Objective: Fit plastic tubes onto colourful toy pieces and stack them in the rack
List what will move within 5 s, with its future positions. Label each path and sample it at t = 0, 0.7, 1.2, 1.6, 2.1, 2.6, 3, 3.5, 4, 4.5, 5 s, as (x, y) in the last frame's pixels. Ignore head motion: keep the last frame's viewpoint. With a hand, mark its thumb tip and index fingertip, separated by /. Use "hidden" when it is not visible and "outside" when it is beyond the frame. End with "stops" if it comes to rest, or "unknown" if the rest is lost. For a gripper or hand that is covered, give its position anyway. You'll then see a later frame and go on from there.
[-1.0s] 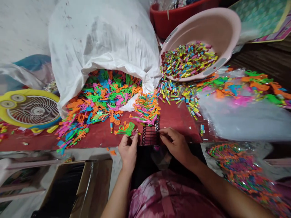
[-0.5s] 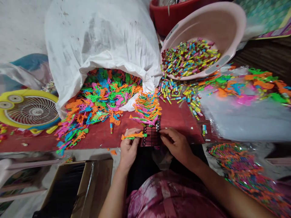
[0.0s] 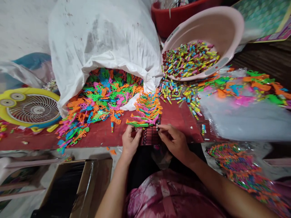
black rack of colourful toys: (149, 120) (150, 119) (148, 113) (149, 113) (150, 112) (149, 117) (150, 117) stops
orange and blue toy pair: hidden hidden hidden hidden hidden (228, 92) (229, 92) (201, 151) (180, 145) (181, 120) (169, 121)
left hand: (142, 129)/(139, 126) (144, 129)/(143, 129) (143, 129)/(143, 130) (144, 127)/(143, 128) (143, 128)/(143, 131) (146, 128)/(141, 127) (144, 131)/(135, 128) (179, 140)/(182, 132) (175, 147)/(181, 146) (162, 139)/(162, 127) (153, 137)/(155, 132)
right hand: (161, 133)/(158, 128) (165, 132)/(161, 127) (136, 124)/(136, 121) (136, 121)/(137, 121) (135, 121)/(138, 123) (233, 94)/(233, 92) (238, 96)/(235, 96) (218, 137)/(211, 138) (178, 150)/(172, 147) (171, 128)/(173, 129) (164, 125)/(162, 124)

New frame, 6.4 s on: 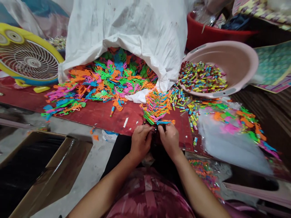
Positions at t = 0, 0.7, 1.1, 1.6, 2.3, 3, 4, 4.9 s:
orange and blue toy pair: (164, 122) (166, 121) (168, 122) (168, 122) (158, 121) (164, 117) (166, 116) (183, 120)
left hand: (151, 133)/(155, 129) (150, 119)/(143, 110) (150, 119)/(143, 110) (150, 119)/(143, 111) (147, 120)/(142, 111) (167, 119)/(166, 118) (167, 118)/(161, 119) (146, 128)/(137, 120)
right hand: (160, 125)/(159, 127) (160, 123)/(160, 127) (161, 124)/(160, 127) (162, 125)/(160, 126) (158, 124)/(159, 125) (159, 123)/(157, 126) (160, 123)/(158, 124) (219, 120)/(219, 115)

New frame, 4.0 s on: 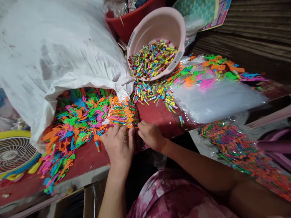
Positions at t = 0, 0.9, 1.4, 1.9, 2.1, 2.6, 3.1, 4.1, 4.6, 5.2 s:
black rack of colourful toys: (126, 119) (127, 126) (139, 121) (138, 118) (138, 118) (138, 118) (138, 120) (140, 120) (137, 115) (138, 115)
orange and blue toy pair: (130, 127) (147, 119) (147, 119) (147, 119) (147, 119) (147, 119) (147, 119) (147, 119) hidden hidden
green and blue toy pair: hidden hidden (186, 76) (172, 112) (165, 131) (176, 141) (134, 140) (139, 129) (137, 134) (136, 133)
left hand: (132, 128)/(130, 131) (129, 143)/(120, 140) (141, 132)/(138, 139) (156, 142)/(160, 142) (165, 146)/(165, 149) (167, 152)/(171, 149) (140, 142)/(139, 140) (143, 134)/(140, 141) (142, 136)/(141, 137) (133, 134)/(133, 131)
right hand: (139, 130)/(139, 131) (187, 88)/(184, 84) (189, 75)/(185, 75) (185, 121)/(176, 119) (178, 142)/(168, 142) (169, 150)/(163, 143) (165, 141)/(158, 131) (166, 135)/(160, 128) (135, 140)/(134, 138) (138, 141)/(133, 140)

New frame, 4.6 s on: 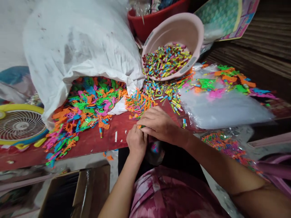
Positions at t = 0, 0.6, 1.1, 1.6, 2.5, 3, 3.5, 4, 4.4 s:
green and blue toy pair: (140, 127) (141, 124) (156, 122) (176, 105) (179, 104) stops
left hand: (145, 129)/(144, 131) (137, 126)/(137, 123) (137, 123)/(139, 123) (138, 122)/(125, 104) (141, 121)/(123, 106) (150, 123)/(141, 109) (152, 114)/(150, 113) (152, 113)/(150, 112) (151, 115)/(149, 113)
right hand: (140, 129)/(139, 127) (142, 131)/(138, 129) (158, 115)/(158, 108) (172, 97)/(175, 95) (163, 119)/(157, 118) (156, 123)/(155, 120) (156, 121)/(156, 121) (155, 123)/(155, 121) (152, 120)/(154, 120)

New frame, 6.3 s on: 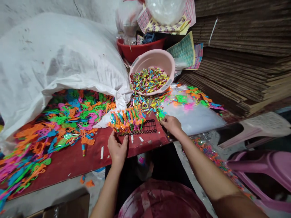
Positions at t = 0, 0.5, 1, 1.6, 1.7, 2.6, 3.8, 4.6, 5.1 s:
black rack of colourful toys: (134, 122) (134, 123) (133, 126) (133, 126) (133, 126) (133, 127) (126, 126) (126, 126) (121, 129)
green and blue toy pair: (161, 114) (162, 116) (157, 121) (150, 125) (150, 125) (150, 126) (136, 128) stops
green toy piece with orange tip: hidden hidden hidden hidden hidden hidden (176, 101) (162, 114) (165, 118)
right hand: (161, 121)/(163, 124) (165, 120)/(165, 121) (151, 128)/(153, 131) (148, 130)/(150, 133) (148, 130)/(149, 132) (149, 131)/(152, 134) (175, 101)/(174, 100) (168, 114)/(169, 112) (167, 121)/(167, 122)

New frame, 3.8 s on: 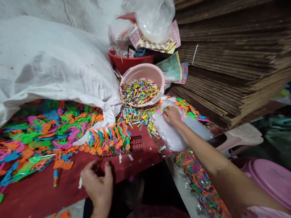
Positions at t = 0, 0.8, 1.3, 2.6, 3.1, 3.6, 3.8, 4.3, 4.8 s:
black rack of colourful toys: (115, 142) (115, 142) (108, 148) (102, 148) (102, 149) (108, 144) (105, 146) (107, 147) (108, 145)
green and blue toy pair: (126, 144) (126, 144) (126, 144) (126, 144) (126, 144) (108, 159) (100, 160) (97, 156) (102, 151)
green toy piece with orange tip: (166, 113) (153, 128) (156, 133) (126, 155) (121, 155) (127, 154) (126, 156) (115, 171) (113, 165)
right hand: (165, 114)/(165, 112) (159, 128)/(160, 125) (158, 136)/(159, 137) (119, 158)/(120, 160) (121, 156)/(118, 156) (128, 154)/(126, 154) (127, 158)/(125, 157) (115, 173)/(113, 170) (110, 173)/(113, 171)

